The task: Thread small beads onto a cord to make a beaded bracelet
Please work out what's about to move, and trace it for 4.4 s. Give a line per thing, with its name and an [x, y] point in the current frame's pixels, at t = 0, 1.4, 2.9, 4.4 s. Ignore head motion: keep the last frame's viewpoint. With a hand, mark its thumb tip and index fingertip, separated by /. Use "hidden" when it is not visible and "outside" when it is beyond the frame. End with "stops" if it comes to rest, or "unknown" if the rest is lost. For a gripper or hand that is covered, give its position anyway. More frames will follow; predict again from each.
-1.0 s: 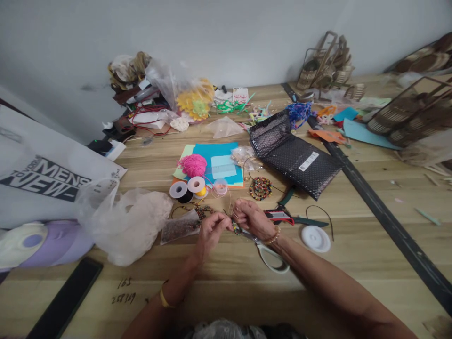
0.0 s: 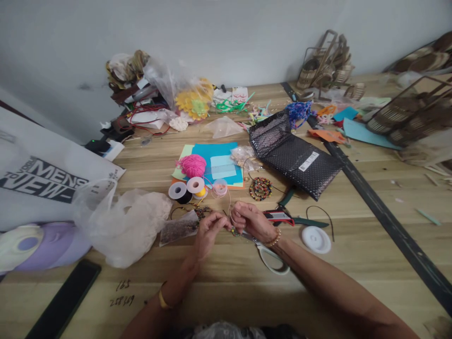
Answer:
multicolored beaded bracelet on pink cord: [234, 229] [235, 229] [227, 219] [228, 222]
left hand: [226, 220]/[228, 228] [235, 224]/[236, 228] [227, 217]/[228, 220] [228, 221]/[225, 228]
right hand: [237, 207]/[242, 218] [240, 207]/[244, 218] [228, 217]/[227, 217] [226, 223]/[229, 224]

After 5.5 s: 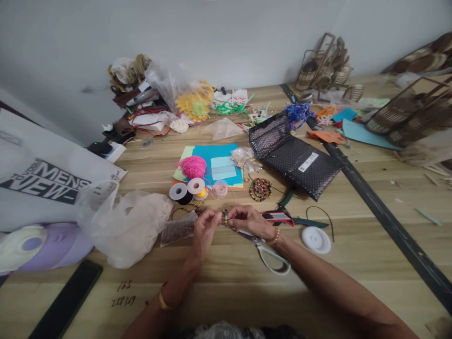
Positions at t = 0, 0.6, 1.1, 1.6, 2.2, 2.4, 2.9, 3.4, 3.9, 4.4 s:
right hand: [226, 224]/[229, 224] [226, 222]/[228, 226] [229, 220]/[230, 221] [225, 223]/[229, 221] [230, 225]/[228, 224] [230, 224]/[229, 226] [230, 225]/[230, 226] [229, 216]/[233, 223] [238, 203]/[242, 216] [237, 205]/[239, 217]

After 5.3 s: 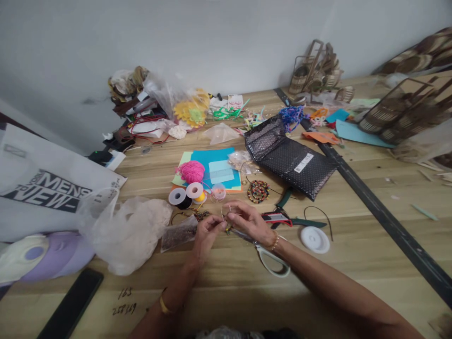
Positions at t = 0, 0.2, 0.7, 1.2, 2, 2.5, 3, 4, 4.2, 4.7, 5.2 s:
left hand: [227, 224]/[225, 226] [223, 221]/[221, 224] [224, 223]/[222, 226] [224, 222]/[222, 224] [225, 225]/[222, 225] [224, 224]/[225, 227] [225, 223]/[225, 227] [217, 217]/[214, 219] [218, 218]/[215, 220] [223, 221]/[219, 223] [225, 223]/[223, 225]
right hand: [230, 216]/[224, 210] [233, 212]/[230, 202] [228, 223]/[218, 219] [226, 223]/[226, 226] [229, 222]/[224, 223] [226, 222]/[224, 222] [224, 222]/[226, 224] [230, 226]/[232, 227] [230, 222]/[233, 225] [229, 219]/[224, 209] [228, 219]/[228, 224]

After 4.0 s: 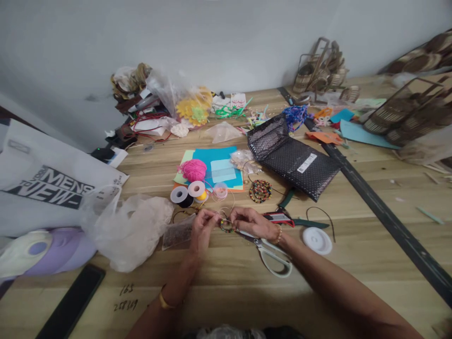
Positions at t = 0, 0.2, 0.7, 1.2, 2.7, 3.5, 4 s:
left hand: [219, 216]/[216, 218] [219, 217]/[217, 219] [224, 220]/[221, 222] [227, 222]/[224, 224] [229, 226]/[226, 226] [224, 220]/[222, 227] [222, 219]/[221, 223]
right hand: [232, 225]/[234, 226] [232, 221]/[235, 224] [231, 218]/[226, 208] [230, 218]/[230, 223] [231, 220]/[224, 223] [226, 227]/[226, 234] [227, 226]/[227, 230]

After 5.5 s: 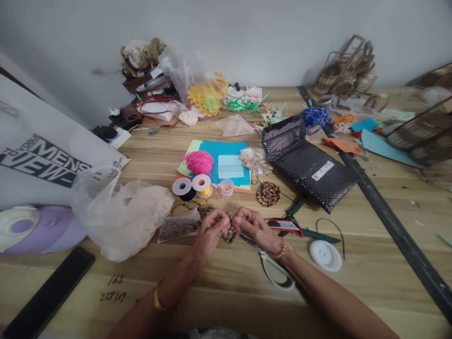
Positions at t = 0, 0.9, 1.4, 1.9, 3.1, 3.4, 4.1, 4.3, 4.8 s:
left hand: [230, 219]/[226, 225] [228, 216]/[224, 220] [228, 215]/[225, 220] [235, 222]/[230, 225] [235, 223]/[236, 223] [232, 221]/[233, 220] [235, 222]/[234, 223] [235, 223]/[233, 225] [232, 224]/[231, 228]
right hand: [237, 220]/[237, 229] [240, 216]/[240, 223] [239, 221]/[243, 225] [234, 220]/[234, 224] [247, 207]/[246, 200] [238, 224]/[235, 222] [238, 221]/[233, 223] [237, 222]/[235, 224] [237, 220]/[227, 216]

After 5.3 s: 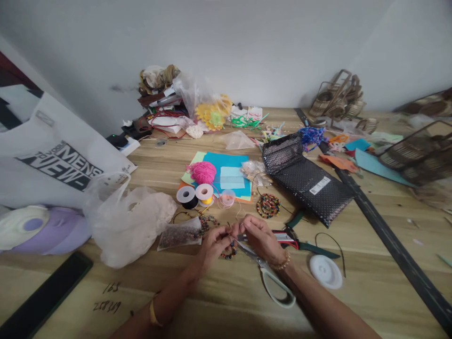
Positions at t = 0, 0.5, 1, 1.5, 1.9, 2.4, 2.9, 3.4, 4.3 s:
multicolored beaded bracelet on pink cord: [228, 250] [232, 254] [234, 254] [235, 258] [236, 252] [232, 243] [230, 240] stops
left hand: [239, 237]/[235, 241] [240, 247]/[238, 252] [244, 243]/[238, 247] [245, 248]/[237, 254] [240, 237]/[240, 247] [236, 236]/[238, 238] [234, 233]/[233, 234] [232, 242]/[233, 242] [231, 241]/[233, 244]
right hand: [247, 223]/[243, 234] [246, 226]/[248, 241] [251, 218]/[247, 227] [247, 221]/[247, 232] [252, 213]/[248, 222] [251, 213]/[252, 205] [237, 230]/[238, 239] [236, 243]/[247, 249] [235, 232]/[237, 242]

